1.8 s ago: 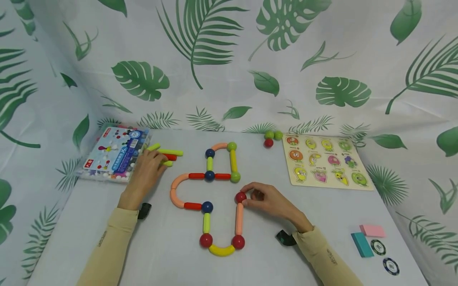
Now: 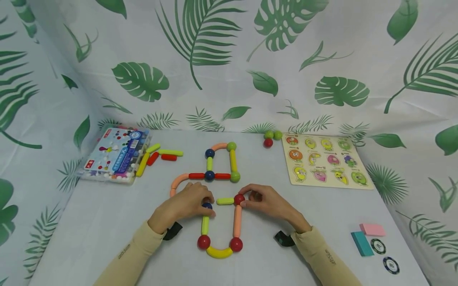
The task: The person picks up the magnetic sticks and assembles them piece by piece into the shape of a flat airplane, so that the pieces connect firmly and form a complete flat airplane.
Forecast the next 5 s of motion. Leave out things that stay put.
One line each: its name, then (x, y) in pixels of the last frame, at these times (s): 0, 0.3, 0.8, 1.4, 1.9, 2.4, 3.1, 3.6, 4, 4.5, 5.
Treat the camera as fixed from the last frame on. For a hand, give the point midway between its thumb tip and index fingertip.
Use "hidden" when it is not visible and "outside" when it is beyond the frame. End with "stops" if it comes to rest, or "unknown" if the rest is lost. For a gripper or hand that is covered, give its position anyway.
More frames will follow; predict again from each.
short lime green magnetic stick: (225, 201) (224, 203) (222, 205) (222, 205) (220, 203) (218, 196) stops
long lime green magnetic stick: (170, 152) (170, 152) (170, 152) (170, 152) (170, 152) (170, 152) (173, 152) (171, 150) (188, 151) (233, 171) (255, 199)
short red magnetic stick: (169, 157) (169, 157) (169, 157) (169, 157) (169, 157) (169, 157) (169, 157) (169, 157) (180, 160) (195, 164) (190, 161)
left hand: (221, 210) (224, 208) (224, 208) (225, 207) (224, 205) (221, 199) (181, 153) (174, 149) (191, 153) (234, 173) (256, 198)
right hand: (248, 200) (247, 202) (245, 203) (245, 204) (247, 187) (242, 182) (246, 183) (251, 184) (254, 184) (261, 184) (270, 182)

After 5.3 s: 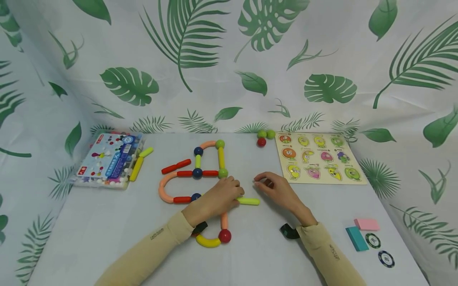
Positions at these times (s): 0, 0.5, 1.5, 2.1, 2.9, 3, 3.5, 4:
long lime green magnetic stick: (248, 201) (245, 201) (243, 182) (239, 180) stops
short red magnetic stick: (169, 169) (169, 169) (169, 169) (169, 169) (170, 166) (170, 165) (158, 169) (153, 176)
left hand: (248, 199) (210, 194) (215, 199) (215, 202) (184, 165) (184, 165) (169, 167) (150, 169)
right hand: (263, 182) (258, 191) (252, 183) stops

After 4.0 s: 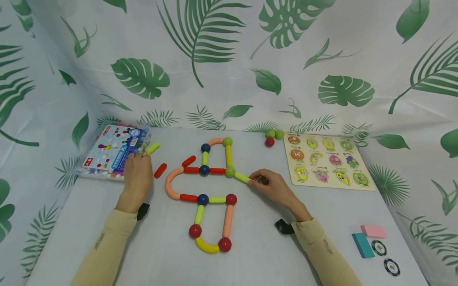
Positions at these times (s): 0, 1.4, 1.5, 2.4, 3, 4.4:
long yellow magnetic stick: (145, 156) (150, 166) (151, 167) (224, 180) (262, 211) (258, 213)
left hand: (157, 165) (155, 177) (156, 178) (226, 184) (262, 211) (231, 202)
right hand: (257, 181) (260, 182) (260, 182) (267, 179) (273, 176) (271, 213)

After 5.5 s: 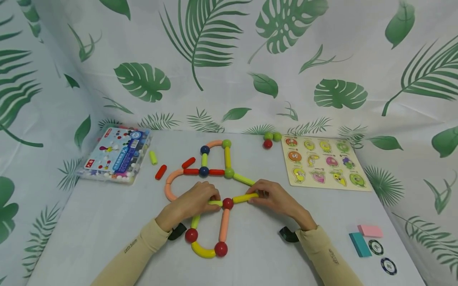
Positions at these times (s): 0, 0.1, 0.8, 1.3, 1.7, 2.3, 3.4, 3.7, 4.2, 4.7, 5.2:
red magnetic ball: (268, 145) (268, 145) (268, 145) (268, 145) (268, 145) (267, 144) (264, 188) stops
left hand: (227, 205) (228, 205) (228, 205) (228, 205) (226, 205) (225, 204) (244, 178) (250, 178) (249, 180) (254, 186) (251, 201)
right hand: (256, 198) (256, 199) (260, 194) (271, 176) (279, 149) (275, 144) (273, 190) stops

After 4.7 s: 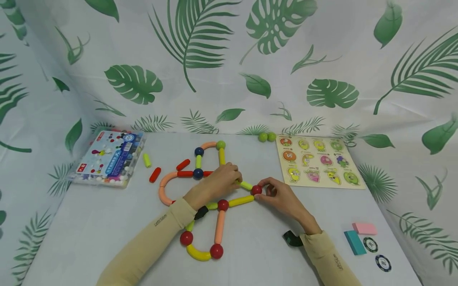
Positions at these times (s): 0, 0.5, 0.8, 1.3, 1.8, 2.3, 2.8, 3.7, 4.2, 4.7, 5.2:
short lime green magnetic stick: (212, 206) (212, 206) (212, 206) (212, 206) (212, 206) (212, 206) (212, 206) (212, 206) (205, 205) (200, 204) (199, 203)
long lime green magnetic stick: (243, 184) (227, 182) stops
long yellow magnetic stick: (241, 201) (243, 199) (243, 196) (241, 195) (231, 195) stops
short red magnetic stick: (183, 164) (183, 164) (183, 164) (183, 164) (183, 164) (181, 164) (176, 162) (245, 214) (244, 215) (243, 215) (266, 185)
red magnetic ball: (257, 191) (257, 191) (257, 191) (256, 189) (252, 189) (250, 188) stops
left hand: (248, 186) (246, 202) (245, 201) (243, 196) (209, 183) (188, 164) (185, 164) (250, 214) (239, 202) (216, 203) (216, 205)

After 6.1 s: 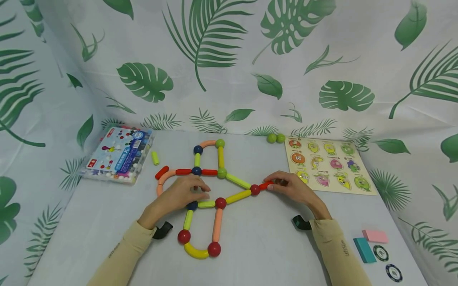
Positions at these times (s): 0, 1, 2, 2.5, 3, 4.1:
short red magnetic stick: (162, 172) (159, 168) (238, 217) (236, 216) (237, 216) (267, 197)
left hand: (215, 193) (170, 170) (245, 218) (212, 194) (202, 192) (197, 189)
right hand: (275, 184) (280, 184) (283, 181) (269, 201) (247, 218) (277, 199)

